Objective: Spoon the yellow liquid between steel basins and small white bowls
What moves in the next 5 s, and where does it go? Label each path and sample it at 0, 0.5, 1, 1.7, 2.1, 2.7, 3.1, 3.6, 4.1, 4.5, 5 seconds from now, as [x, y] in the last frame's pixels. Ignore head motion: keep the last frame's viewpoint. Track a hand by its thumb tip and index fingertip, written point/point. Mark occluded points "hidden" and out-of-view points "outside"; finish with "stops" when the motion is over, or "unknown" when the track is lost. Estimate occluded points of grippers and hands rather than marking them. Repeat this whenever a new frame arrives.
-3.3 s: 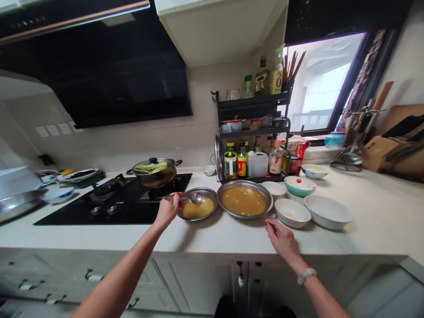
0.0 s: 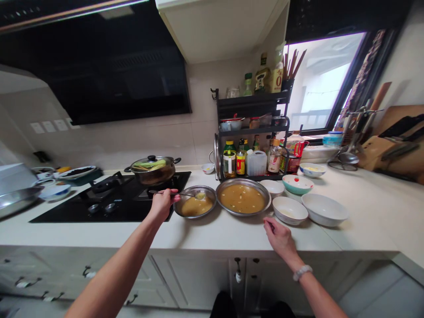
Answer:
steel ladle spoon: [184, 193] [208, 185] [212, 184] [187, 203] [184, 201] [194, 189] [217, 186] [188, 193] [186, 203] [183, 202] [193, 190]
left hand: [172, 191]/[177, 190] [196, 180]/[202, 180] [203, 187]/[209, 187] [175, 199]/[180, 199] [170, 198]/[175, 197] [182, 186]/[186, 185] [213, 186]/[217, 187] [181, 190]/[185, 192] [174, 199]/[178, 199] [171, 198]/[175, 197] [180, 187]/[185, 186]

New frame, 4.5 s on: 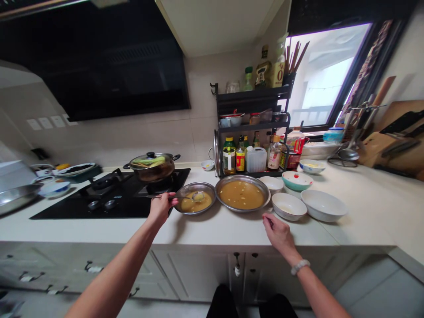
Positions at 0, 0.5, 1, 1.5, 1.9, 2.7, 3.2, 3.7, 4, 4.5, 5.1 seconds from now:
steel ladle spoon: [182, 198] [193, 187] [219, 186] [185, 193] [186, 198] [188, 190] [213, 186] [186, 191] [183, 200] [184, 198] [195, 186]
left hand: [170, 194]/[174, 194] [180, 184]/[184, 183] [214, 187]/[219, 188] [179, 188]/[183, 191] [176, 194]/[180, 195] [175, 186]/[180, 186] [207, 182]/[212, 184] [181, 187]/[184, 190] [178, 195]/[182, 197] [171, 194]/[175, 194] [181, 181]/[187, 181]

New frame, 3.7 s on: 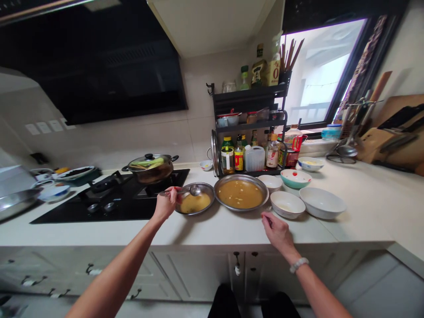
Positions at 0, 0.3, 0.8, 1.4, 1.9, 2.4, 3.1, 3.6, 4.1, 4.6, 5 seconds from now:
steel ladle spoon: [184, 192] [181, 201] [182, 199] [193, 186] [213, 186] [181, 197] [183, 198] [189, 187] [215, 186] [183, 194] [185, 201]
left hand: [179, 188]/[182, 191] [176, 196]/[180, 198] [169, 195]/[174, 195] [179, 182]/[185, 182] [208, 188]/[213, 188] [178, 196]/[181, 197] [170, 196]/[174, 196] [177, 184]/[182, 184] [211, 188]/[216, 188] [178, 192]/[182, 195] [173, 197]/[178, 197]

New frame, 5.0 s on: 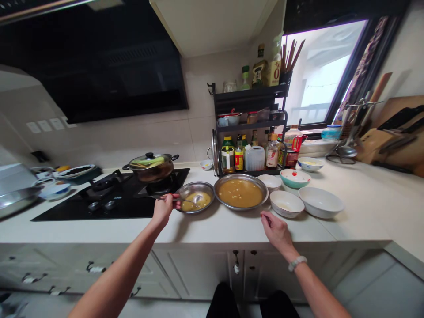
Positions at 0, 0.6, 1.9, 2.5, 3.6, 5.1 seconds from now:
steel ladle spoon: [185, 200] [184, 193] [188, 196] [185, 195] [199, 181] [191, 187]
left hand: [173, 195]/[178, 196] [171, 190]/[176, 189] [182, 195]/[185, 196] [171, 192]/[176, 191] [189, 184]/[195, 185] [178, 184]/[183, 184]

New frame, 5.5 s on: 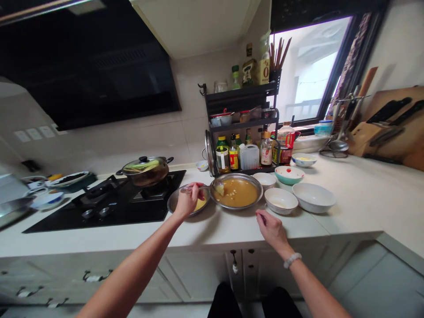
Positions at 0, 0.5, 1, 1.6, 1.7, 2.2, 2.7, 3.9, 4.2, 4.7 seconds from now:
steel ladle spoon: [206, 187] [181, 193] [177, 201] [178, 198] [179, 197] [199, 185] [192, 183] [180, 197] [185, 191] [207, 191]
left hand: [198, 185]/[203, 187] [172, 190]/[177, 192] [171, 197]/[174, 198] [165, 196]/[169, 195] [165, 194]/[169, 193] [188, 181]/[193, 182] [182, 186]/[188, 186] [166, 195]/[171, 195] [171, 188]/[176, 187] [202, 192]/[207, 193]

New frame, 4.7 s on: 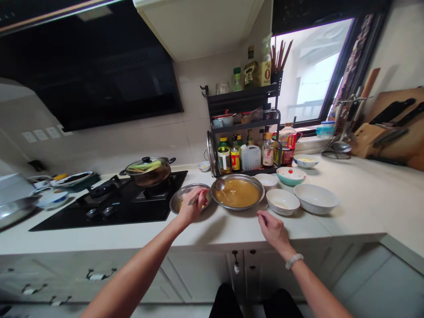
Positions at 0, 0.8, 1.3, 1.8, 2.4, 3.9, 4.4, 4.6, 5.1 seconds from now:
steel ladle spoon: [209, 191] [174, 200] [184, 202] [185, 192] [211, 193] [200, 208] [194, 205] [195, 205] [202, 198]
left hand: [204, 192]/[209, 193] [171, 198]/[174, 200] [170, 199]/[174, 198] [172, 190]/[177, 189] [205, 197]/[210, 197] unknown
right hand: [261, 215]/[256, 214] [260, 215]/[256, 213] [260, 215]/[256, 213] [260, 215]/[256, 213] [261, 215]/[256, 214] [213, 206]/[212, 203] [201, 201]/[205, 196] [201, 201]/[203, 198] [211, 202]/[206, 200]

